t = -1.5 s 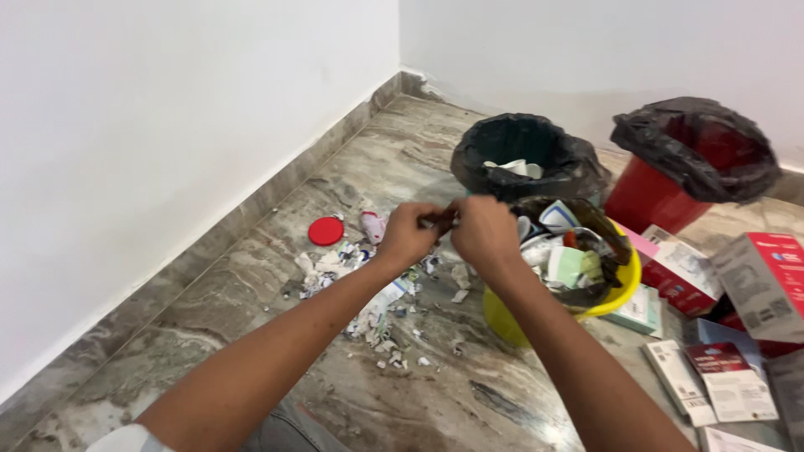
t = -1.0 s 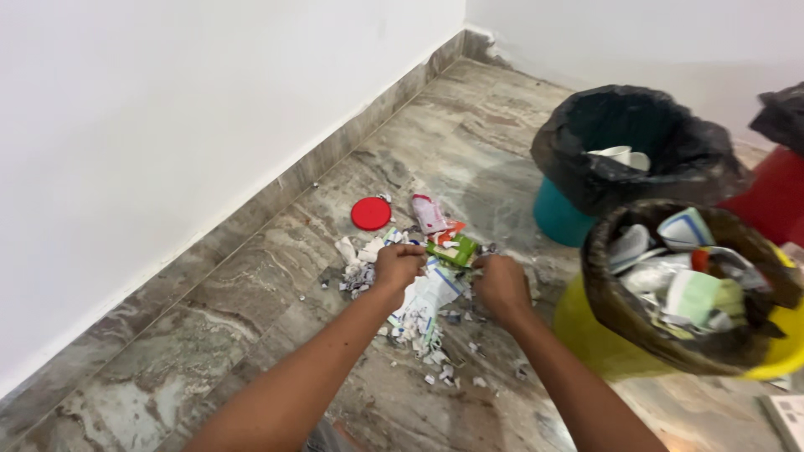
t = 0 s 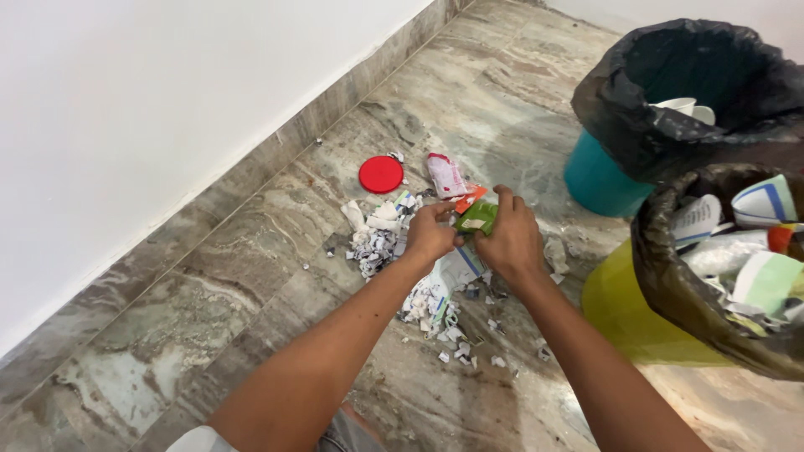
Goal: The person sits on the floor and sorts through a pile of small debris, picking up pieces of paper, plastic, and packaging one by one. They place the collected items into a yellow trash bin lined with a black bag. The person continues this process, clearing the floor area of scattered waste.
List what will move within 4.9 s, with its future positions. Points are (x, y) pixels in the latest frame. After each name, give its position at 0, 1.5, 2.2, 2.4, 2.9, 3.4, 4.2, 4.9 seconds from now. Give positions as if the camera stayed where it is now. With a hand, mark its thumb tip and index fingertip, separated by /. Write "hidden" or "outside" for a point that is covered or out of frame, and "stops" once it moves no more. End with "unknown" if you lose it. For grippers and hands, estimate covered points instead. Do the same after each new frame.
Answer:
green plastic packet: (477, 218) (647, 221) outside outside outside hidden hidden hidden
left hand: (450, 234)/(453, 206) (623, 198)/(619, 210) outside (735, 202)/(719, 173) (700, 164)/(685, 150) (695, 168)/(690, 154) (744, 166)/(731, 133) (665, 193)/(673, 179)
right hand: (479, 233)/(500, 185) (719, 204)/(700, 216) outside outside outside (765, 204)/(725, 190) (696, 229)/(693, 191) (693, 205)/(684, 195)

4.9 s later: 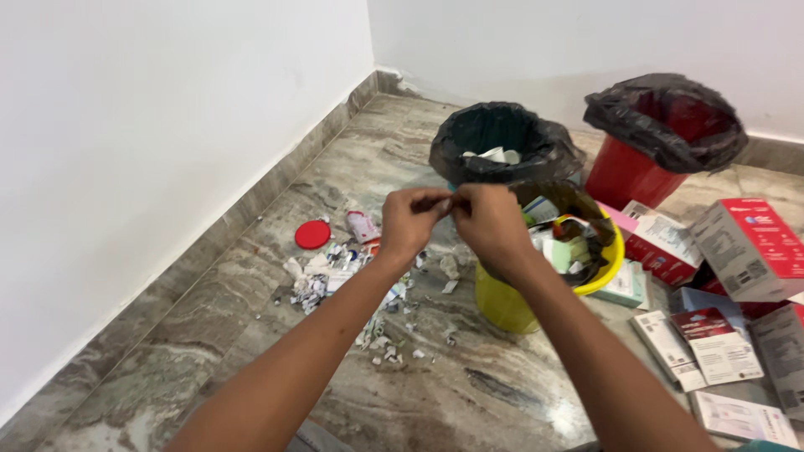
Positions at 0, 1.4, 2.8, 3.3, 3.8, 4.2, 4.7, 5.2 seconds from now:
small white paper scrap: hidden hidden (410, 303) (407, 306) (414, 302) (432, 265) (520, 217) hidden
left hand: (448, 204)/(452, 195) (397, 321)/(407, 314) (410, 313)/(402, 306) (411, 316)/(411, 306) (410, 306)/(410, 304) (427, 269)/(427, 265) (513, 213)/(513, 208) (521, 221)/(525, 214)
right hand: (456, 207)/(455, 203) (449, 320)/(440, 305) (457, 316)/(459, 312) (445, 336)/(439, 333) (445, 321)/(442, 319) (458, 288)/(457, 282) (539, 224)/(538, 210) (562, 216)/(565, 211)

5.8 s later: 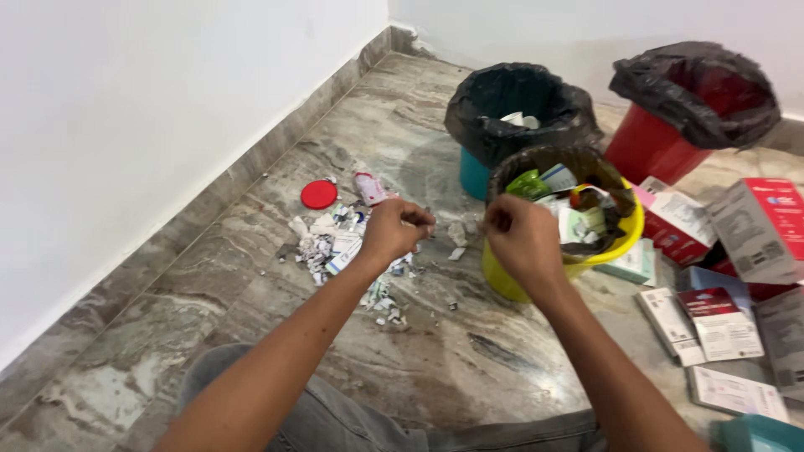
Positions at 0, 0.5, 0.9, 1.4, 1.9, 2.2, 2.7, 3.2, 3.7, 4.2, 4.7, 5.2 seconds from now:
pale green paper strip: hidden hidden hidden hidden (402, 275) (420, 246) (492, 197) (552, 193) (552, 201) (553, 209) (553, 216) (553, 216)
left hand: (431, 230)/(432, 221) (405, 290)/(406, 279) (368, 292)/(377, 289) (378, 299)/(384, 293) (402, 277)/(401, 275) (413, 251)/(415, 245) (476, 190)/(477, 190) (549, 196)/(542, 183) (528, 200)/(531, 193) (522, 163)/(517, 160) (394, 259)/(391, 255) (381, 247)/(377, 243)
right hand: (488, 225)/(491, 219) (467, 287)/(467, 280) (428, 306)/(422, 294) (394, 309)/(391, 299) (411, 282)/(415, 278) (425, 257)/(427, 243) (492, 204)/(509, 198) (557, 195)/(559, 198) (551, 203)/(552, 196) (537, 163)/(527, 158) (422, 268)/(420, 260) (410, 254)/(402, 241)

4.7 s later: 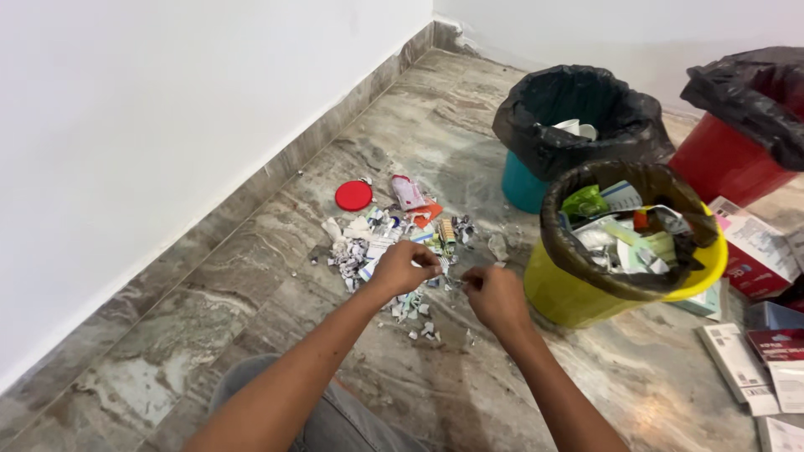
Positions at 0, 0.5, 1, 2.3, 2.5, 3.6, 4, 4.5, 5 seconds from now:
orange-striped green packaging piece: (447, 232) (447, 232) (442, 233) (540, 241) (574, 236) (618, 207) (617, 192) (599, 208) hidden
left hand: (439, 271)/(435, 266) (423, 256)/(419, 251) (425, 247)/(421, 241) (524, 259)/(526, 225) (557, 238)/(568, 227) (617, 214)/(615, 200) (600, 207)/(603, 192) (584, 210)/(588, 209) (588, 212)/(590, 211)
right hand: (469, 284)/(466, 274) (454, 265)/(446, 251) (459, 255)/(453, 239) (565, 258)/(580, 204) (609, 249)/(593, 221) (639, 216)/(642, 206) (649, 196)/(641, 193) (615, 227)/(616, 223) (605, 233)/(601, 232)

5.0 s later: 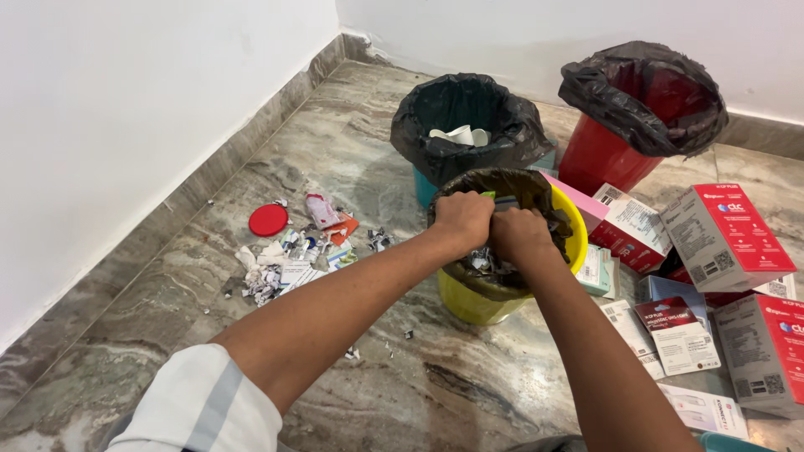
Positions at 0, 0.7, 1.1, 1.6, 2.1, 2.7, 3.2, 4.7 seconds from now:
left hand: (480, 218)/(483, 217) (480, 213)/(485, 213) (484, 194)/(481, 186) (363, 277)/(366, 269) (329, 307)/(334, 302) (338, 324)/(344, 325) (339, 345)/(345, 332) (354, 321)/(353, 312)
right hand: (501, 236)/(499, 235) (498, 235)/(493, 230) (517, 218)/(500, 200) (417, 304)/(403, 300) (399, 337)/(399, 328) (399, 330)/(400, 327) (383, 359)/(374, 345) (375, 335)/(381, 328)

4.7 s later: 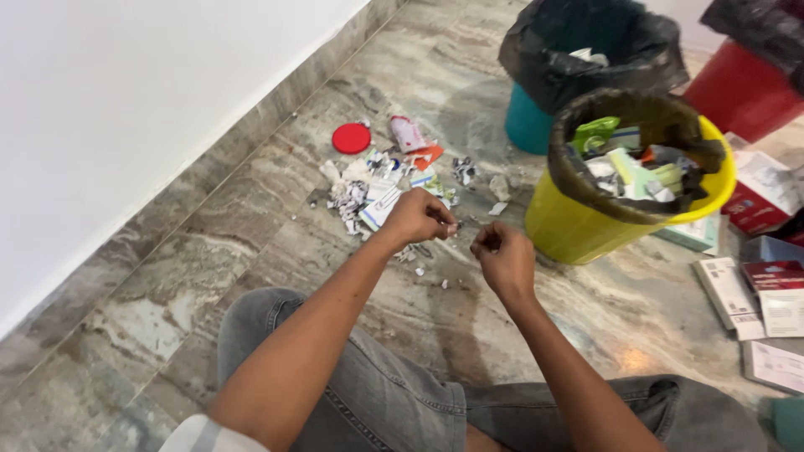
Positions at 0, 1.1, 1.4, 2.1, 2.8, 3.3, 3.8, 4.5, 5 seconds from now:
pink and white plastic wrapper: (406, 133) (406, 133) (406, 133) (406, 133) (406, 133) (406, 133) (404, 132) (449, 158) (488, 209)
left hand: (453, 233)/(451, 224) (626, 145)/(625, 136) (636, 129)/(637, 122) (486, 155)/(486, 149) (397, 193)/(396, 187) (402, 178)/(402, 171) (398, 149)/(397, 140) (447, 145)/(444, 153) (492, 209)/(479, 197)
right hand: (475, 247)/(481, 241) (669, 136)/(673, 129) (667, 134)/(671, 125) (579, 148)/(570, 139) (448, 201)/(449, 192) (435, 173)/(436, 166) (417, 150)/(417, 147) (472, 139)/(477, 130) (502, 210)/(504, 192)

